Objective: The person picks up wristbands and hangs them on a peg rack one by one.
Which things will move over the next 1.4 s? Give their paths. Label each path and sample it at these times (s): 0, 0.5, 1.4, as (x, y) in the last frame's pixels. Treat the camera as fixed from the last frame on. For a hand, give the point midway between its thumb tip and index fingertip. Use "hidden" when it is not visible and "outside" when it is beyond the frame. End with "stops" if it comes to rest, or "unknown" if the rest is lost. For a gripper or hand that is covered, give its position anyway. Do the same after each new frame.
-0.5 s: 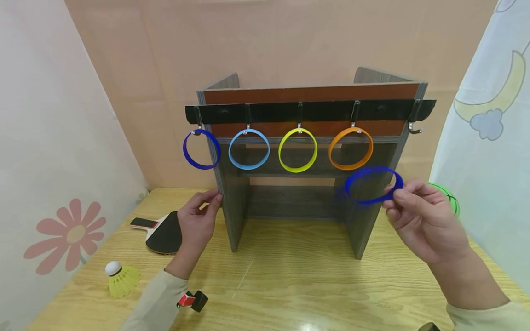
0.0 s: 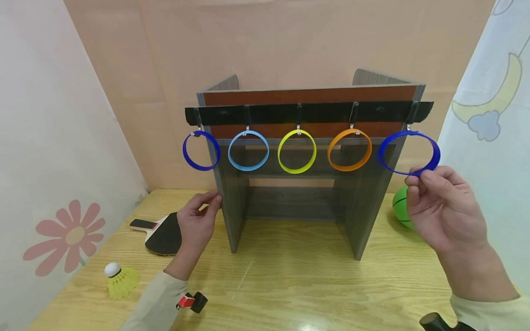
dark blue silicone wristband: (409, 154) (411, 142) (404, 149)
right hand: (436, 177) (436, 164) (424, 168)

